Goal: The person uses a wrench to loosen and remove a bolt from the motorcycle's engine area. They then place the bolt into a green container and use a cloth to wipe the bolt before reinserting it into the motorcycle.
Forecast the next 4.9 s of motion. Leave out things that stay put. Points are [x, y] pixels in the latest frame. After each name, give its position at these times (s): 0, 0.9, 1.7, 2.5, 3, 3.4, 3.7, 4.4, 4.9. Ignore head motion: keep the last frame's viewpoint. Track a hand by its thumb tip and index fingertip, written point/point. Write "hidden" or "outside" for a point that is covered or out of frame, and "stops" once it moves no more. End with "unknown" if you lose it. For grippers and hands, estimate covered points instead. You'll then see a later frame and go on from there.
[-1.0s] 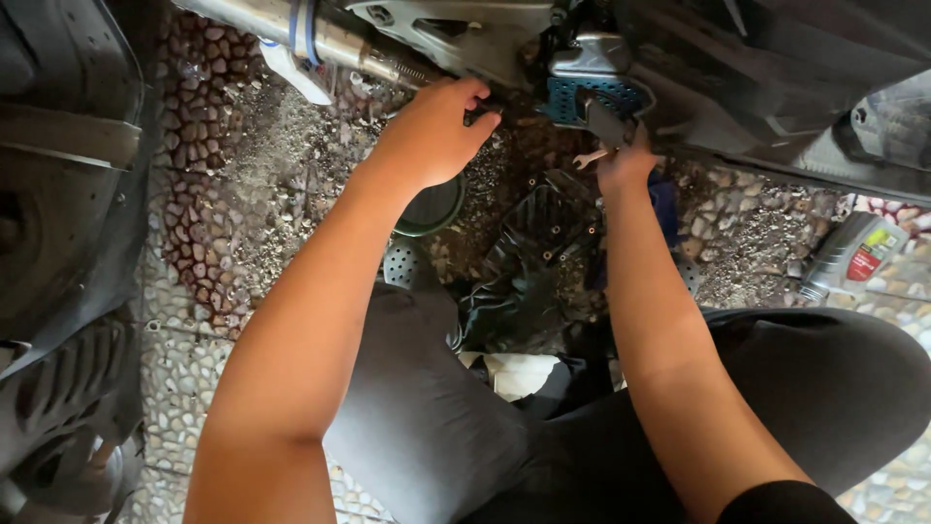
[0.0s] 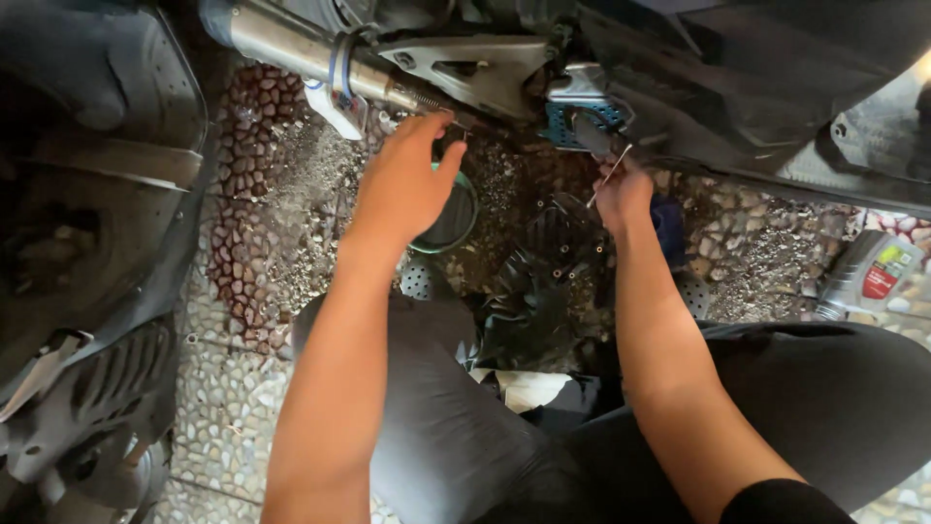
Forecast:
left hand: [463, 147]/[451, 117] [514, 138]/[505, 116] [508, 130]/[500, 112] [496, 144]/[491, 121] [491, 152]/[483, 129] [492, 152]/[483, 131] [495, 156]/[485, 134] [496, 160]/[487, 137] [500, 163]/[489, 140]
right hand: [626, 155]/[616, 150] [612, 149]/[606, 142] [620, 159]/[600, 145] [624, 154]/[642, 143] [613, 150]/[588, 154] [635, 156]/[648, 148] [617, 159]/[614, 153] [609, 149]/[600, 142] [616, 149]/[606, 135]

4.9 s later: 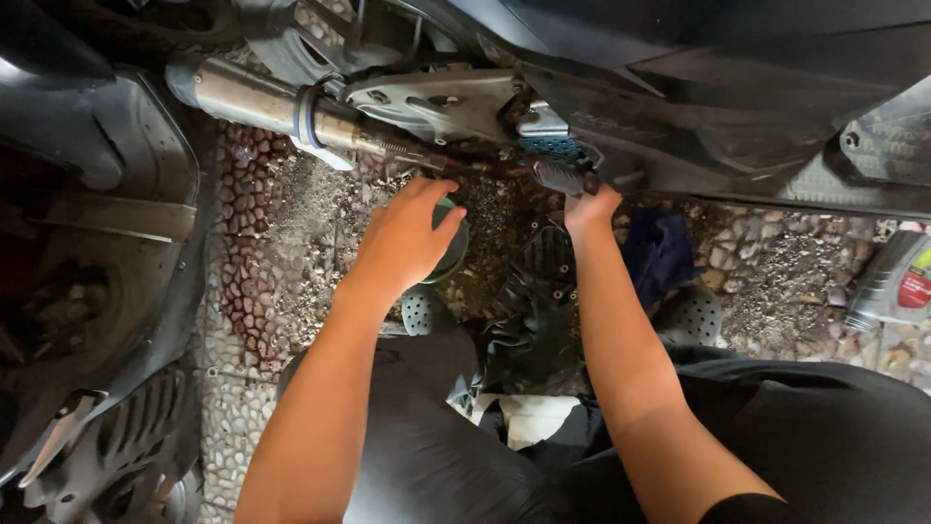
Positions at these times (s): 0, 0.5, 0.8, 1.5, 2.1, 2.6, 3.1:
left hand: [460, 212]/[451, 186] [460, 212]/[450, 187] [461, 213]/[452, 188] [463, 216]/[454, 191] [466, 220]/[458, 195] [463, 220]/[455, 196] [510, 177]/[493, 134]
right hand: [610, 159]/[599, 144] [620, 158]/[606, 143] [623, 160]/[609, 144] [621, 162]/[611, 150] [604, 173]/[589, 165] [603, 182]/[600, 180] [611, 197]/[636, 191]

